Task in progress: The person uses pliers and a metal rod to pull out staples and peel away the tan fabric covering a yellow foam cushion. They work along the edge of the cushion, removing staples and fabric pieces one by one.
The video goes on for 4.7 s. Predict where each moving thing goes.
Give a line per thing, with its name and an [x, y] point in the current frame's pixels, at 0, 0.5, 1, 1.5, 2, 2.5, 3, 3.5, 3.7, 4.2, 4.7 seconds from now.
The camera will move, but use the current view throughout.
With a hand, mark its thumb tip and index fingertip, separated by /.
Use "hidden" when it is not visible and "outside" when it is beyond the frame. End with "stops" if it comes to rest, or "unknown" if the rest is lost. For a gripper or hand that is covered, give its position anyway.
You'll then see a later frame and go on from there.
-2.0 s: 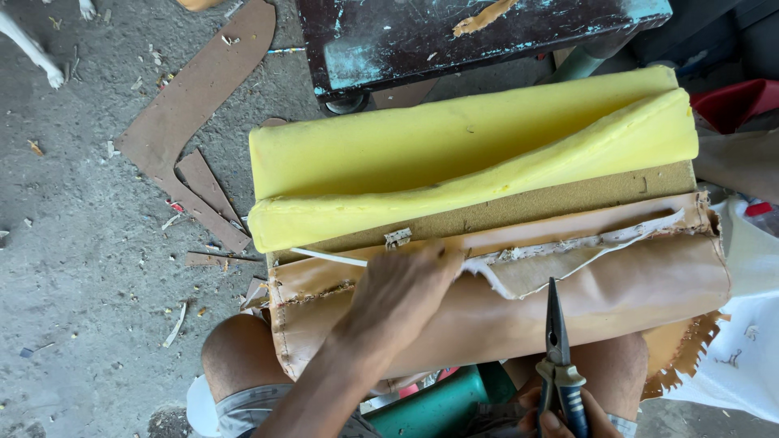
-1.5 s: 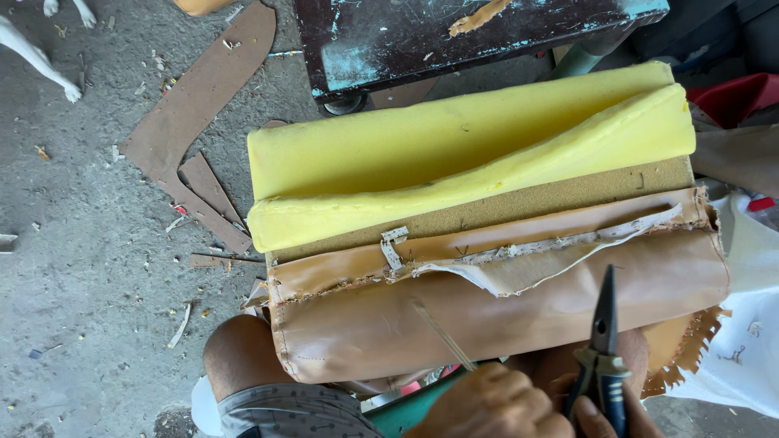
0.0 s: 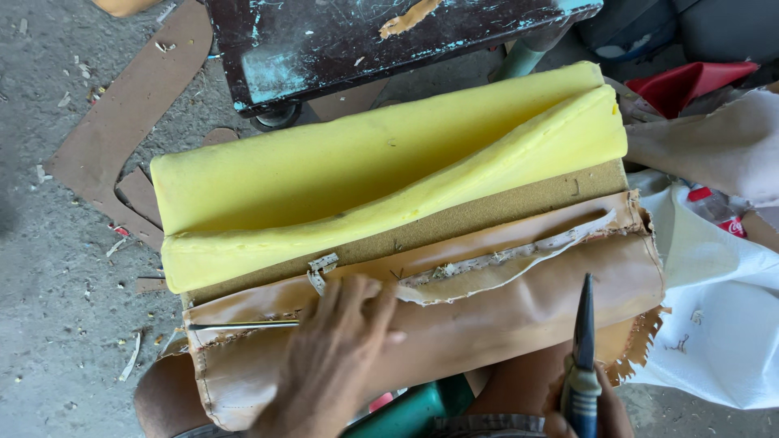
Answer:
needle-nose pliers: [583, 371] [571, 275] [578, 277] [594, 289] [640, 304] [660, 254] [650, 262] [652, 262] [652, 264] [647, 261] [626, 250]
metal rod tool: [262, 325] [244, 315] [316, 338] [388, 275] [437, 231] [441, 234] [414, 234] [401, 241] [385, 251] [398, 224] [355, 253]
foam cushion with tan cover: [416, 253] [414, 244] [409, 225] [422, 240] [387, 236] [391, 237] [388, 243] [385, 244] stops
torn strip of fabric: [481, 277] [473, 279] [535, 275] [634, 182] [579, 207] [588, 249] [559, 228] [556, 234] [543, 247] [540, 257] [515, 259]
left hand: [397, 333]/[384, 287] [373, 299]/[358, 285] [487, 298]/[448, 318] [662, 204]/[597, 205] [559, 240]/[533, 202] [537, 255]/[566, 226] [509, 239]/[521, 208] [529, 268]/[515, 220] [512, 253]/[514, 221] [484, 236]/[491, 218] [458, 263]/[456, 260]
right hand: [556, 388]/[574, 344] [540, 307]/[578, 266] [550, 304]/[564, 275] [573, 318]/[553, 298] [612, 349]/[609, 302] [617, 283]/[627, 256] [610, 287]/[625, 262] [608, 285]/[622, 263] [610, 287]/[619, 264] [604, 285]/[606, 266] [577, 262]/[611, 250]

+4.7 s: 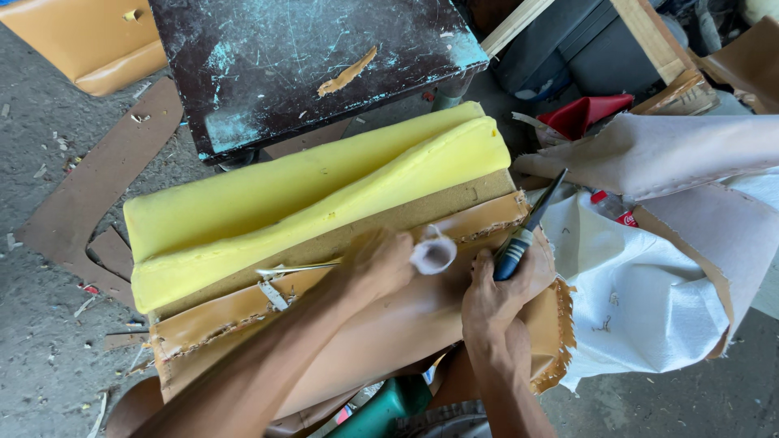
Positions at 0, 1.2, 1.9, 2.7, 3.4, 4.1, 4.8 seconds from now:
needle-nose pliers: [521, 238] hidden [479, 313] [452, 319] [460, 316] [423, 324] [427, 336]
metal rod tool: [307, 266] [612, 84] [272, 299] [282, 290] [285, 320] [291, 331] [274, 319]
torn strip of fabric: [433, 253] hidden [660, 259] stops
left hand: [394, 266]/[394, 265] outside [381, 282]/[368, 265] [373, 278]/[372, 265] [367, 315]/[378, 285] [375, 325]/[378, 289] [353, 291]/[356, 266]
right hand: [486, 252]/[512, 240] [469, 369]/[471, 341] [489, 343]/[502, 352] [447, 341]/[462, 360] [464, 352]/[472, 354] [412, 347]/[417, 360] [428, 373]/[432, 373]

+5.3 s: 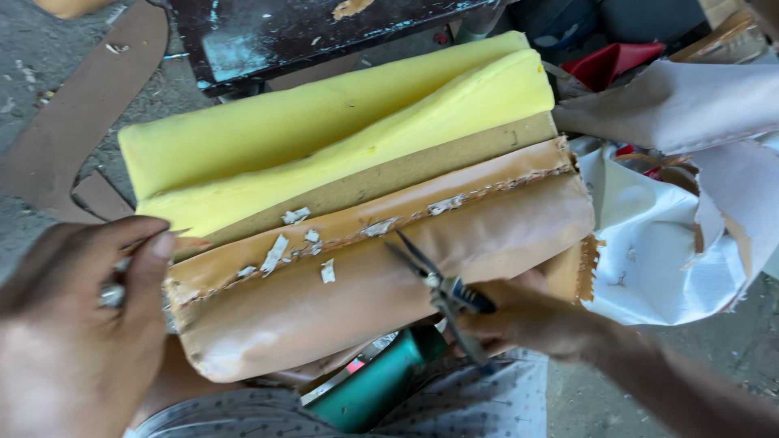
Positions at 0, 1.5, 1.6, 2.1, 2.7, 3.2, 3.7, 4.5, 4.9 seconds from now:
needle-nose pliers: [443, 290] [451, 288] [510, 270] [535, 253] [522, 219] [499, 249] [486, 273] [489, 297] [454, 281]
metal rod tool: [112, 293] [231, 282] [237, 290] [326, 231] [339, 213] [326, 232] [298, 262] [299, 267] [306, 263]
foam cushion with tan cover: [365, 213] [363, 193] [365, 198] [362, 210] [366, 209] [367, 206] [368, 207] [366, 214] [363, 215]
left hand: [163, 242]/[150, 227] [384, 233]/[383, 204] [387, 243]/[384, 213] [419, 220]/[426, 200] [426, 215]/[429, 202] [410, 226]/[423, 211] [400, 255]/[406, 226] [396, 259]/[408, 233] [401, 272]/[445, 234]
right hand: [457, 322]/[451, 322] [443, 301]/[431, 301] [499, 276]/[487, 280] [535, 288]/[530, 288] [552, 249]/[557, 250] [497, 275]/[517, 288] [473, 280]/[457, 289] [501, 322]/[479, 324] [467, 298]/[437, 304]

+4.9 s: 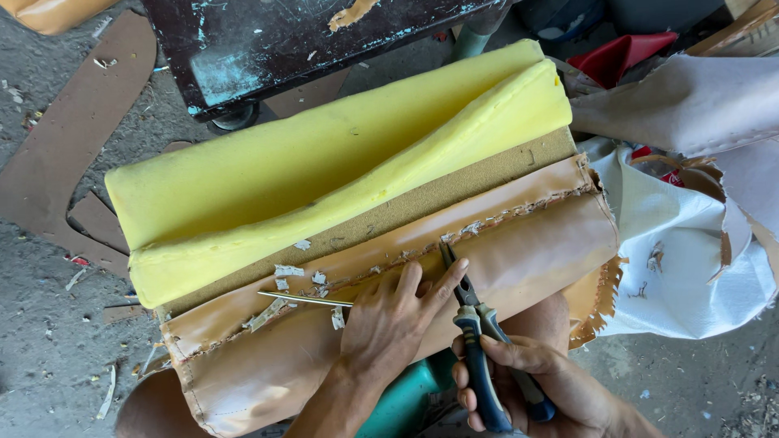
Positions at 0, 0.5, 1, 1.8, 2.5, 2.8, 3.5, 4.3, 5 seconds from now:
needle-nose pliers: [473, 319] [473, 322] [460, 329] [631, 154] [549, 222] [551, 248] [551, 261] [560, 209] [554, 201]
metal rod tool: [314, 301] [312, 301] [310, 301] [320, 271] [318, 274] [318, 277] [376, 233] [398, 222] [395, 219]
foam cushion with tan cover: [371, 247] [372, 250] [363, 254] [355, 250] stops
left hand: [414, 302]/[460, 263] [419, 305]/[438, 268] [424, 307]/[428, 277] [425, 238]/[423, 231] [427, 244]/[422, 238] [425, 251]/[421, 242] [466, 241]/[475, 219] [484, 246]/[496, 226] [492, 230]/[495, 217]
right hand: [488, 339]/[457, 344] [459, 340]/[462, 366] [441, 342]/[439, 344] [608, 180]/[626, 153] [563, 222]/[556, 197] [561, 251]/[566, 229] [557, 268]/[574, 236] [569, 230]/[561, 196] [562, 225]/[560, 192]

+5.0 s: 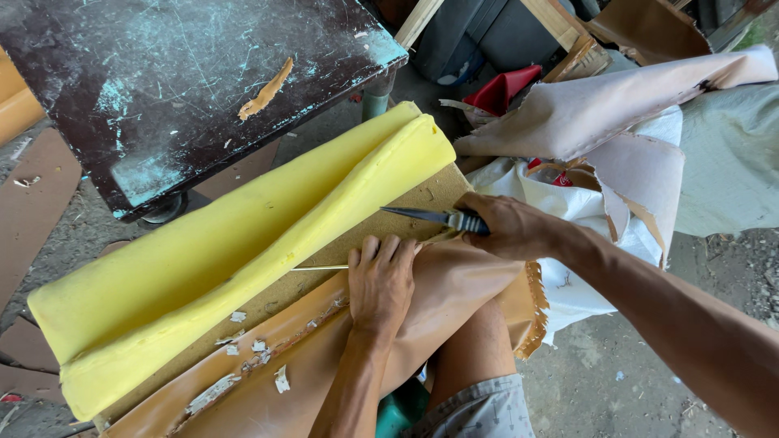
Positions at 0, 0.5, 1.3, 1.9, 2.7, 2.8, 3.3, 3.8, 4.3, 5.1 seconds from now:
needle-nose pliers: [458, 220] [459, 300] [433, 316] [484, 294] [440, 217] [435, 218] [457, 223] [451, 233] [473, 271] [455, 310]
foam cushion with tan cover: [292, 308] [293, 310] [319, 280] [307, 290] [307, 284] [304, 286] [307, 299] [306, 292] [305, 302] [306, 304]
left hand: [412, 257]/[411, 245] [420, 265]/[418, 253] outside [414, 284]/[412, 323] [424, 269]/[431, 281] [422, 273]/[433, 276] [427, 308]/[438, 337] [425, 305]/[436, 329] [430, 316]/[439, 344] [432, 324]/[436, 345]
right hand: [468, 239]/[460, 212] [462, 316]/[466, 283] [441, 334]/[447, 279] [468, 311]/[473, 291] [435, 246]/[450, 216] [429, 246]/[448, 212] [440, 252]/[462, 225] [444, 255]/[452, 228] [493, 302]/[502, 294] [443, 328]/[447, 311]

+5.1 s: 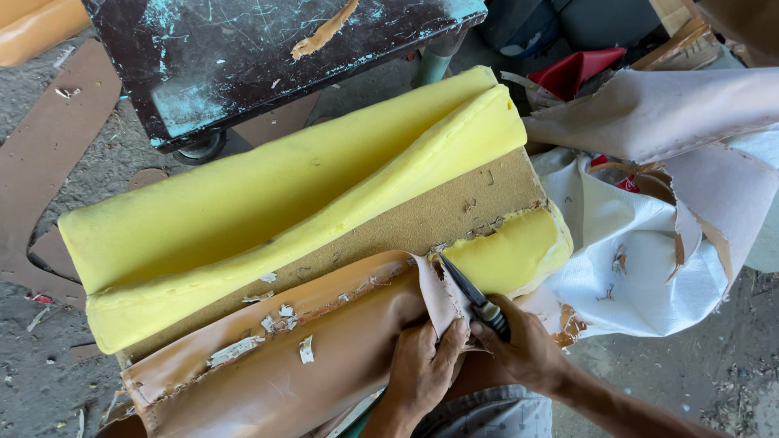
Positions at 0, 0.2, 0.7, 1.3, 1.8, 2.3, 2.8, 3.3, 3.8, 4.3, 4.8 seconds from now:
needle-nose pliers: [484, 309] [491, 309] [526, 281] [489, 301] [506, 333] [643, 302] [604, 331] [715, 426] [639, 386] [543, 330] [539, 325]
metal rod tool: hidden hidden hidden hidden [331, 403] [479, 276] [470, 269] [466, 261] [462, 261] [455, 252] [454, 250]
foam cushion with tan cover: [331, 274] [325, 278] [325, 277] [326, 274] [340, 264] [340, 264] [340, 264] [340, 264] [340, 264] [333, 257] [332, 257]
left hand: [462, 322]/[460, 343] [457, 323]/[459, 338] [454, 329]/[458, 328] [457, 325]/[454, 346] [474, 364]/[444, 371] [586, 350]/[565, 341] [577, 327]/[542, 328] [560, 312]/[547, 304] [548, 308]/[538, 307] [539, 293]/[528, 303] [522, 291]/[512, 296]
right hand: [469, 325]/[475, 307] [481, 335]/[492, 331] [530, 311]/[535, 311] [474, 315]/[485, 341] [486, 347]/[486, 339] [624, 331]/[619, 281] [584, 363]/[588, 322] [668, 414]/[693, 396] [561, 365]/[660, 337] [520, 358]/[569, 316] [522, 350]/[565, 310]

